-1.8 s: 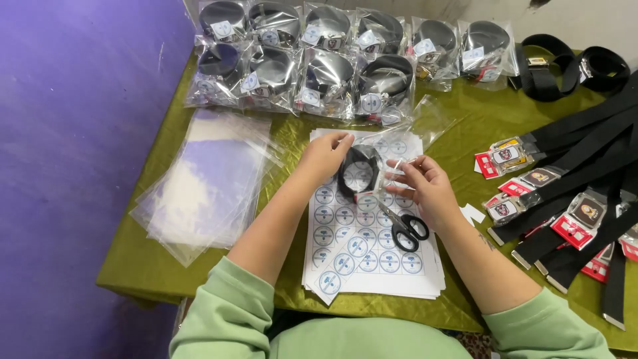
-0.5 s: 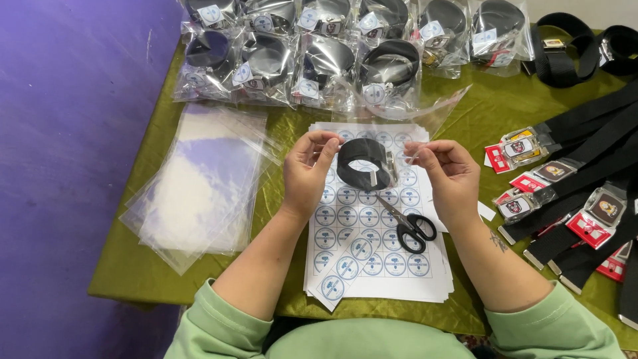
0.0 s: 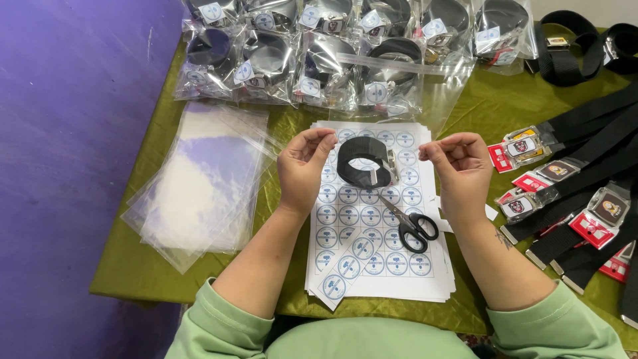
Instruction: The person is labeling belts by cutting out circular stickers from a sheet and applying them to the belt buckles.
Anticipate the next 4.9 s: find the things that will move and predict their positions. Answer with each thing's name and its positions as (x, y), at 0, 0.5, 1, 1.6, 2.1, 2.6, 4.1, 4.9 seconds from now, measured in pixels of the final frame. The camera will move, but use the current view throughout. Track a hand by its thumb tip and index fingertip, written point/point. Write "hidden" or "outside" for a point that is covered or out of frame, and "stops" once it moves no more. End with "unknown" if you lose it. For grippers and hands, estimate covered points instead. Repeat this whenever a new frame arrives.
coiled black belt in clear plastic bag: (366, 162) (364, 163) (362, 165) (362, 165) (364, 179) (377, 141) (412, 124) (450, 94)
left hand: (332, 136)/(333, 133) (332, 136)/(330, 132) (329, 135)/(330, 131) (326, 135)/(329, 128) (327, 136)/(329, 137) (346, 142)/(352, 130) (360, 152)/(353, 143) (346, 150)/(341, 140)
right hand: (428, 145)/(442, 143) (421, 150)/(429, 144) (422, 150)/(428, 145) (425, 148)/(423, 144) (429, 152)/(427, 157) (444, 147)/(439, 152) (434, 138)/(436, 131) (463, 98)/(466, 104)

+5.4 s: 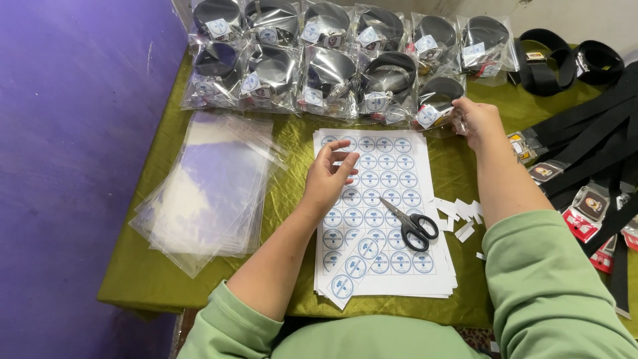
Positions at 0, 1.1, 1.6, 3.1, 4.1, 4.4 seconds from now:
left hand: (356, 154)/(349, 145) (370, 172)/(365, 153) (354, 162)/(353, 146) (343, 169)/(336, 141) (276, 144)/(254, 121) (279, 144)/(253, 123)
right hand: (453, 103)/(456, 108) (425, 109)/(437, 90) (422, 113)/(439, 85) (396, 196)/(391, 181) (544, 169)/(548, 163) (546, 176)/(541, 171)

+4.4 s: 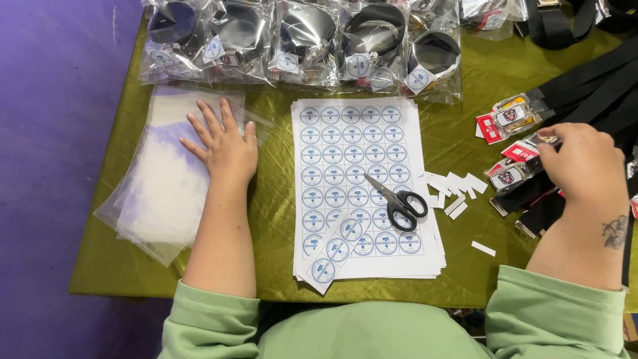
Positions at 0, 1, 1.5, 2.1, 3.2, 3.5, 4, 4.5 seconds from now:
black belt with silver buckle: (576, 148) (565, 154) (553, 150) (471, 89) (471, 80) (470, 81) (471, 95) (461, 105)
left hand: (249, 123)/(220, 100) (248, 128)/(222, 106) (266, 123)/(233, 96) (361, 171)/(363, 158) (344, 153)/(346, 132) (340, 148)/(345, 134) (306, 130)/(308, 110) (364, 174)/(368, 164)
right hand: (547, 146)/(542, 140) (553, 165)/(545, 147) (523, 156)/(526, 149) (395, 168)/(398, 152) (378, 160)/(376, 155) (381, 163)/(383, 166) (387, 160)/(391, 161) (367, 179)/(376, 176)

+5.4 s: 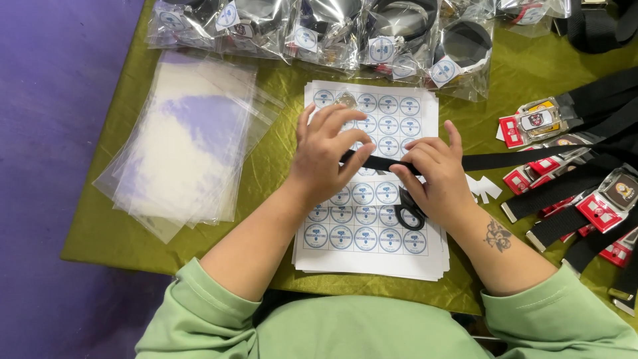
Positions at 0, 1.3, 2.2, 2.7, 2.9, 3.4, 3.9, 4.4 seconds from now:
black belt with silver buckle: (488, 161) (423, 149) (383, 156) (352, 148) (332, 141) (287, 109) (278, 110) (237, 124)
left hand: (372, 145)/(366, 144) (333, 109)/(338, 114) (347, 135)/(345, 147) (318, 110)/(324, 129) (372, 153)/(361, 150) (350, 133)/(343, 141) (261, 94)/(288, 110) (372, 151)/(371, 151)
right hand: (390, 165)/(403, 168) (418, 148)/(433, 156) (411, 167)/(420, 168) (415, 157)/(425, 162) (401, 165)/(414, 170) (404, 166)/(416, 169) (428, 146)/(437, 156) (411, 162)/(427, 172)

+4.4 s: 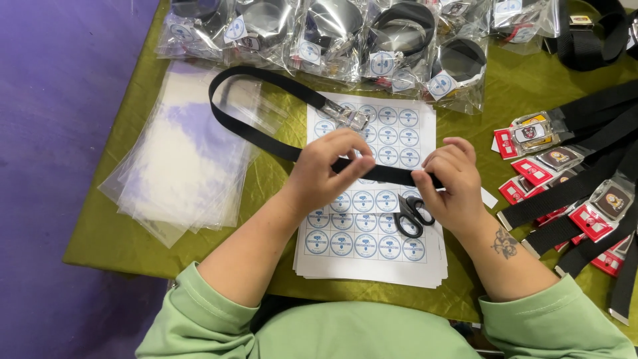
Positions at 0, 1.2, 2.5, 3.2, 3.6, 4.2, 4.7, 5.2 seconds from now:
black belt with silver buckle: (244, 133) (229, 136) (225, 140) stops
left hand: (374, 160)/(372, 160) (330, 123)/(332, 155) (320, 118)/(328, 149) (324, 119)/(331, 152) (324, 119)/(330, 152) (327, 119)/(332, 152) (365, 147)/(351, 157) (375, 152)/(364, 157)
right hand: (411, 171)/(426, 181) (438, 144)/(442, 168) (433, 159)/(441, 161) (424, 157)/(420, 167) (420, 159)/(416, 170) (419, 159)/(415, 166) (434, 156)/(422, 153) (411, 166)/(420, 149)

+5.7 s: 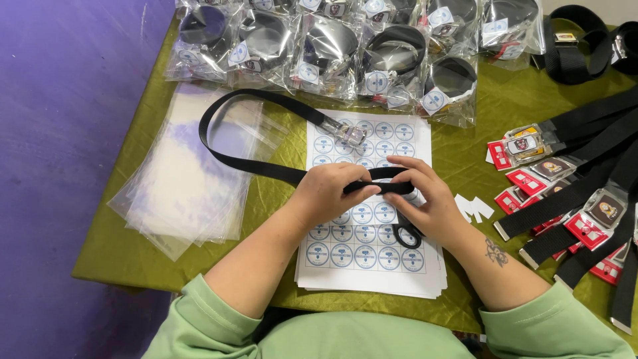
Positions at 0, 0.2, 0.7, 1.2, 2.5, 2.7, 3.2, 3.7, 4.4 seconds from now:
black belt with silver buckle: (228, 161) (227, 166) (228, 165) (229, 164) (230, 165) (232, 166) (235, 167) (244, 170) (243, 165)
left hand: (375, 184)/(367, 181) (365, 179)/(363, 174) (358, 177)/(359, 171) (360, 180)/(364, 174) (363, 187)/(371, 178) stops
right hand: (387, 195)/(391, 185) (399, 180)/(405, 175) (398, 182)/(410, 166) (392, 194)/(394, 179) (390, 192)/(383, 178) (388, 194)/(381, 176) (381, 198)/(381, 177) (403, 177)/(398, 166) (401, 180)/(396, 175)

